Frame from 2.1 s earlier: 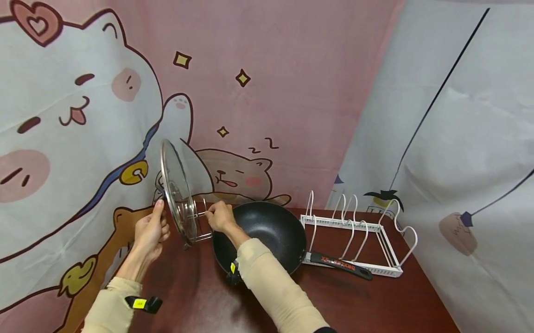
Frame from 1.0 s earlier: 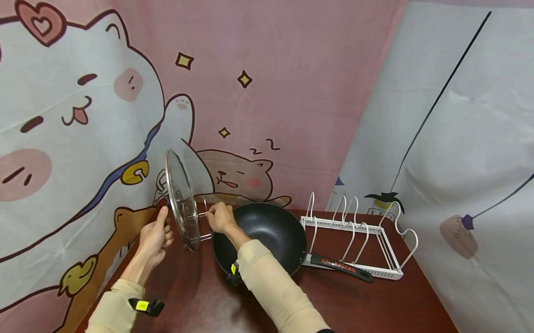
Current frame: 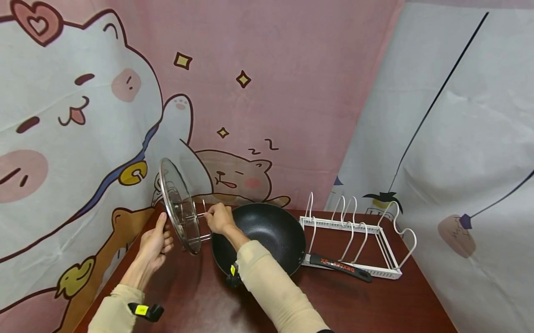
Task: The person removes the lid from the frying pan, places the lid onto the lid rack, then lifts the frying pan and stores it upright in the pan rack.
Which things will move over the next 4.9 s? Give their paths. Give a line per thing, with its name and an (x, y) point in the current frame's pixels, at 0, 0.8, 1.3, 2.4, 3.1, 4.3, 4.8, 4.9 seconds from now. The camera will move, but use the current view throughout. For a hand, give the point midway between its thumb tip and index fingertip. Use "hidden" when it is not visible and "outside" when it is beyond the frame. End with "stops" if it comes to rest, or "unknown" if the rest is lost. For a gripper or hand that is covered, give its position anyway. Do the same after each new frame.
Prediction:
right hand: (210, 216) (211, 216) (210, 216) (210, 216) (210, 210) (223, 218) (229, 229) (230, 231)

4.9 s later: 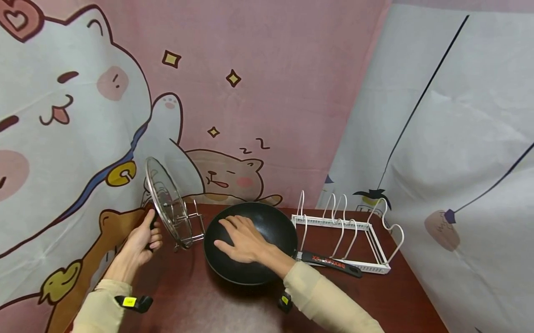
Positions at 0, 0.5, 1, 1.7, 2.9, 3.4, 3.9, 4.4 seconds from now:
right hand: (222, 231) (228, 240) (238, 247) (249, 252) (283, 261) (308, 263) (319, 260) (321, 257)

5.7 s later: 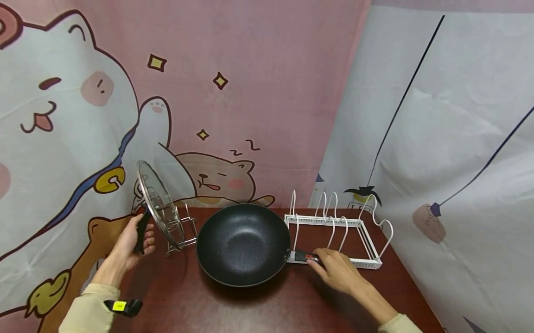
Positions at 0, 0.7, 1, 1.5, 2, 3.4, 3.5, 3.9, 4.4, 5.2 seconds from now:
left hand: (153, 221) (148, 218) (142, 218) (132, 214) (137, 203) (227, 244) (226, 247) (221, 255) (215, 262) (214, 256)

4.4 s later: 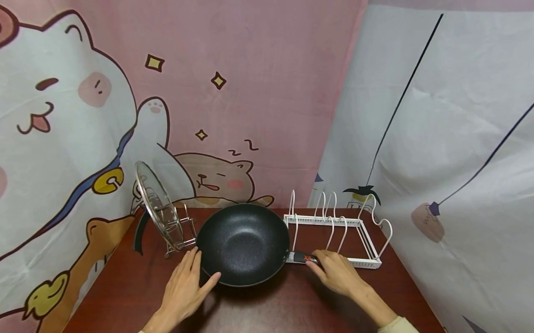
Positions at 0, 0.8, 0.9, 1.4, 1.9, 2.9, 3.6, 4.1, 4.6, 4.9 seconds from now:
right hand: (315, 262) (314, 268) (315, 270) (313, 273) (313, 274) (307, 285) (303, 288) (299, 291) (294, 295) (291, 298)

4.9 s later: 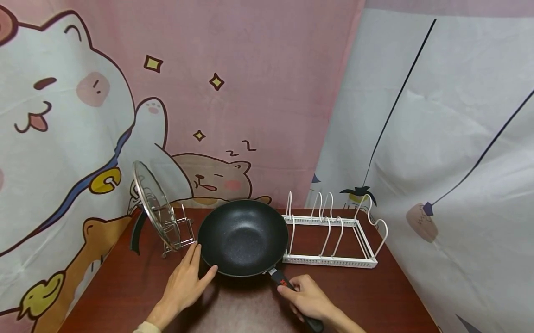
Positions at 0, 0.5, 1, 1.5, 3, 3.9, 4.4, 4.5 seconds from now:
left hand: (213, 256) (214, 257) (217, 262) (216, 258) (211, 246) (221, 250) (245, 282) (248, 288)
right hand: (288, 297) (283, 298) (278, 298) (273, 300) (253, 299) (256, 294) (262, 283) (261, 281)

